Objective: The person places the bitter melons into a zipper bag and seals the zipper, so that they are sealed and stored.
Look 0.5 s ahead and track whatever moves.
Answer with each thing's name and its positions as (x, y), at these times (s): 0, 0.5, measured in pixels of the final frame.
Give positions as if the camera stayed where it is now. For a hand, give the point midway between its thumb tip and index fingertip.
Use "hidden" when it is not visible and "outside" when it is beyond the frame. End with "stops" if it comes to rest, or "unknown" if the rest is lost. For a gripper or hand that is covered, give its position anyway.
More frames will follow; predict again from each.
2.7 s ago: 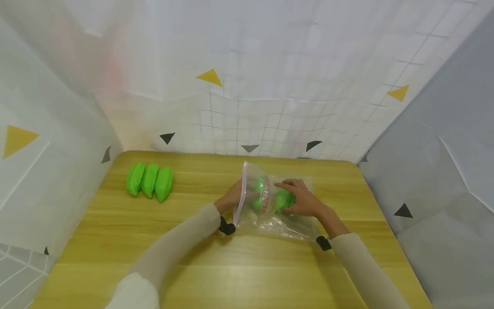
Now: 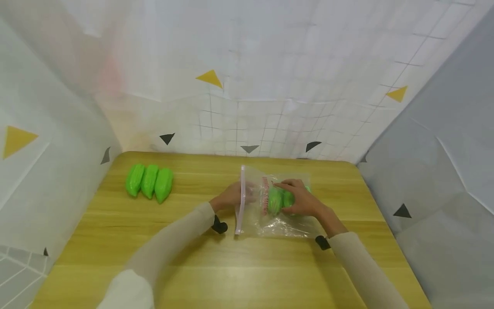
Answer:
left hand: (259, 192) (233, 185)

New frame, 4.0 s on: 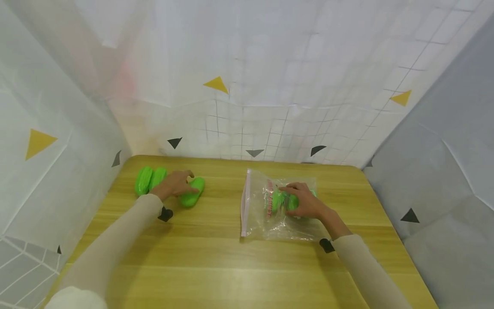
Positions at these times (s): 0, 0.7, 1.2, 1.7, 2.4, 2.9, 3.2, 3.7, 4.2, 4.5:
green bitter melon: (192, 192) (192, 182) (195, 181) (204, 182) (220, 188) (234, 193) (238, 194) (238, 196) (249, 199) (254, 200)
left hand: (201, 184) (197, 179) (202, 182) (209, 175) (224, 181) (238, 187) (242, 187) (242, 191) (251, 193) (258, 192)

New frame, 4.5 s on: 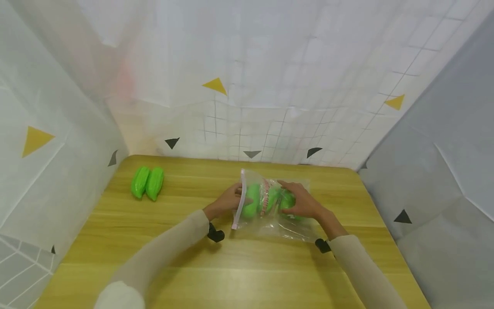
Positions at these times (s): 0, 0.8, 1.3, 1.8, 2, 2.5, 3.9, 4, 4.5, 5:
green bitter melon: (252, 200) (253, 197) (260, 199) stops
left hand: (255, 192) (258, 189) (263, 189) (260, 195) (261, 194) (263, 193) (241, 188) (235, 187) (195, 175) (167, 172)

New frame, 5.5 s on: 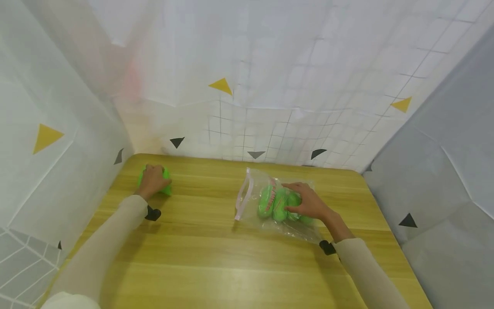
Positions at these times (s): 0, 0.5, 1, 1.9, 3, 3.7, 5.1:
green bitter melon: (166, 181) (172, 182) (177, 182) (180, 182) (182, 188) (212, 185) (239, 197)
left hand: (171, 175) (172, 177) (180, 181) (182, 181) (190, 181) (217, 178) (244, 191)
right hand: (289, 197) (291, 193) (293, 190) (296, 188) (294, 188) stops

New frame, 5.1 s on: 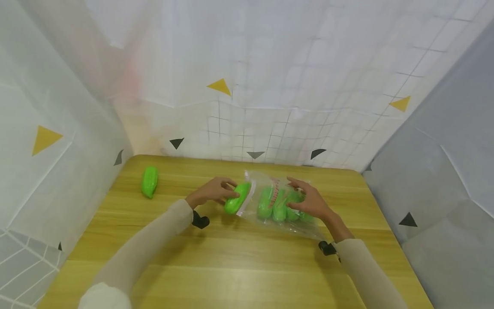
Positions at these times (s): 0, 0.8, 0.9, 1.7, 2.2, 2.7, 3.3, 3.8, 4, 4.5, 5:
green bitter melon: (238, 197) (252, 198) (253, 198) (251, 200) stops
left hand: (243, 191) (254, 191) (255, 191) (256, 196) (255, 195) (251, 191) (214, 180) (171, 169) (163, 169) (159, 171) (158, 171)

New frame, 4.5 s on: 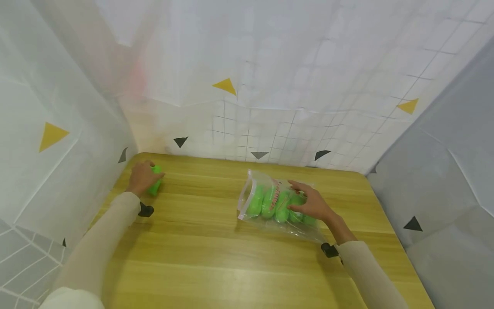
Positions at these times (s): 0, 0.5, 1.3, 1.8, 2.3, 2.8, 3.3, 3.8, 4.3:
green bitter melon: (156, 180) (159, 180) (174, 176) (177, 176) (188, 174) (211, 182) (232, 192) (247, 200) (263, 200)
left hand: (163, 170) (161, 169) (172, 175) (177, 178) (190, 176) (215, 179) (234, 189) (249, 195) (260, 199)

